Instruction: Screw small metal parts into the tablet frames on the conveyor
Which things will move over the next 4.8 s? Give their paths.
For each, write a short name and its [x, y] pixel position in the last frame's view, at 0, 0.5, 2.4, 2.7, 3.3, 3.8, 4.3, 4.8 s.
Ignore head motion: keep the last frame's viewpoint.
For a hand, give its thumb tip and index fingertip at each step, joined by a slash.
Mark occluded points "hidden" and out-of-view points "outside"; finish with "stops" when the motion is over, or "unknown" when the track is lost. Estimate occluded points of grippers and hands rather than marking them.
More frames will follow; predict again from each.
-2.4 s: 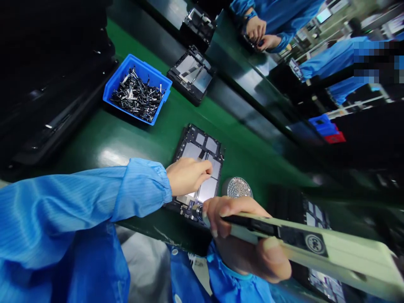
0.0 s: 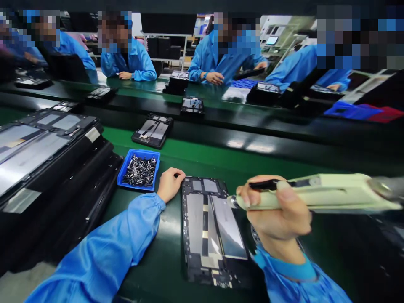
cream electric screwdriver: [309, 194] [204, 150] hidden hidden hidden outside outside [388, 252]
black tablet frame with silver panels: [38, 151] [38, 151] [38, 151] [38, 151] outside [82, 117] [205, 215] [214, 219]
left hand: [182, 175]/[183, 177] [182, 175]/[185, 177] [215, 180]/[215, 167] [64, 269]/[65, 264] outside [64, 207]/[94, 175] [230, 260]/[241, 243] [151, 173]/[140, 172]
right hand: [276, 182]/[252, 182] [188, 145]/[185, 153] unknown

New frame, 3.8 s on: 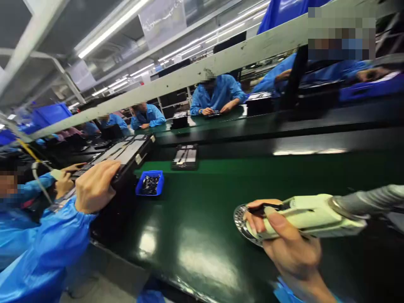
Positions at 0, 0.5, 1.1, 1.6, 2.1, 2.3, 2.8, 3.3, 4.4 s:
cream electric screwdriver: [306, 216] [318, 210] [285, 199] [277, 198] [229, 203] [200, 202] [205, 204] [250, 227] [298, 197]
black tablet frame with silver panels: [121, 155] [199, 210] [206, 215] stops
small metal bracket: hidden hidden hidden hidden hidden hidden hidden [220, 213] [201, 187]
left hand: [116, 179]/[124, 170] [219, 243]/[225, 227] [163, 187]/[157, 188] [161, 186]/[155, 187] [158, 182]/[159, 184] [160, 182]/[162, 176] [208, 203]/[214, 205] [218, 208]/[221, 216] [199, 183]/[196, 186]
right hand: [266, 210]/[254, 209] [281, 197]/[277, 202] [258, 190]/[262, 197] [253, 191]/[254, 200] [220, 205]/[211, 205] [193, 206]/[188, 208] [187, 208]/[191, 214] [232, 209]/[225, 218] [268, 189]/[267, 198]

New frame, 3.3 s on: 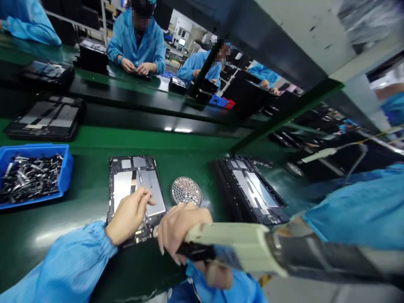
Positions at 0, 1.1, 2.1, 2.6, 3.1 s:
cream electric screwdriver: [227, 246] [217, 176] [222, 176] [163, 157] [105, 127]
small metal bracket: [152, 198] [129, 170] [114, 157] [110, 160] [109, 160]
left hand: [151, 194]/[152, 200] [127, 166]/[122, 169] [114, 153]/[110, 158] [105, 159]/[106, 161] [105, 159]/[110, 161]
right hand: [212, 231]/[179, 224] [201, 171]/[193, 176] [207, 170]/[195, 174] [145, 154]/[139, 160] [84, 120]/[89, 132]

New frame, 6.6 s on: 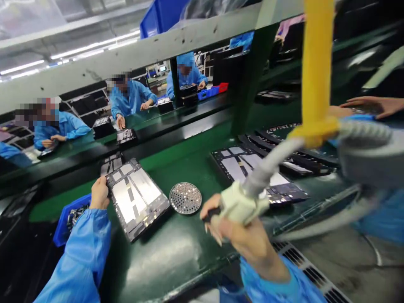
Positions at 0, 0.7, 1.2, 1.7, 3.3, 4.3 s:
cream electric screwdriver: [237, 209] [188, 177] [188, 177] [181, 178] hidden [186, 175]
black tablet frame with silver panels: [136, 198] [151, 215] stops
small metal bracket: hidden hidden hidden hidden [152, 213] [134, 196]
left hand: [110, 176]/[112, 175] [95, 203]/[95, 205] unknown
right hand: [208, 220]/[205, 214] [173, 179]/[180, 189] [173, 179]/[178, 187] [171, 180]/[175, 185] unknown

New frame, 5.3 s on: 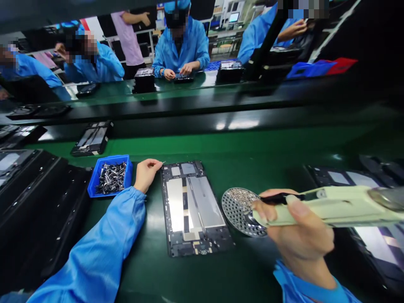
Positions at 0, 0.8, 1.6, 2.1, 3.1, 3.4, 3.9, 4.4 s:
cream electric screwdriver: [322, 208] [278, 194] [269, 205] [262, 205] [264, 208] [256, 204] [172, 139] [164, 140]
small metal bracket: [163, 163] [208, 212] [205, 218] [207, 218] [208, 218] [187, 192] [166, 165] [167, 167]
left hand: [161, 163]/[161, 165] [200, 210]/[201, 207] [204, 217]/[205, 222] [204, 216]/[206, 222] [205, 219]/[210, 224] [197, 213]/[205, 209] [163, 164]/[167, 166] [165, 167]/[168, 168]
right hand: [292, 199]/[267, 199] [270, 185]/[234, 188] [258, 198]/[224, 198] [249, 203]/[217, 202] [253, 207]/[218, 204] [245, 202]/[214, 201] [154, 135]/[158, 145] [148, 137]/[153, 146]

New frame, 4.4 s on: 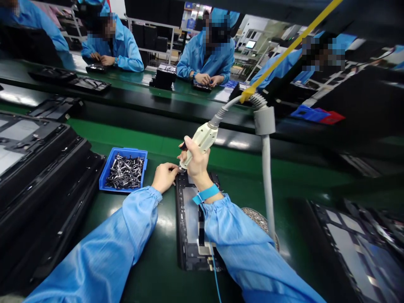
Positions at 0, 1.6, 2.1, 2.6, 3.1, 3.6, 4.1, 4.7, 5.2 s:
cream electric screwdriver: [199, 144] hidden hidden outside [366, 231] [344, 222] [336, 221] outside outside
black tablet frame with silver panels: [360, 252] [360, 252] [375, 256] [236, 176] [202, 224] stops
left hand: [178, 170]/[181, 171] [267, 182]/[258, 170] outside/[366, 243] [240, 176]/[220, 169] [204, 225]/[179, 220] unknown

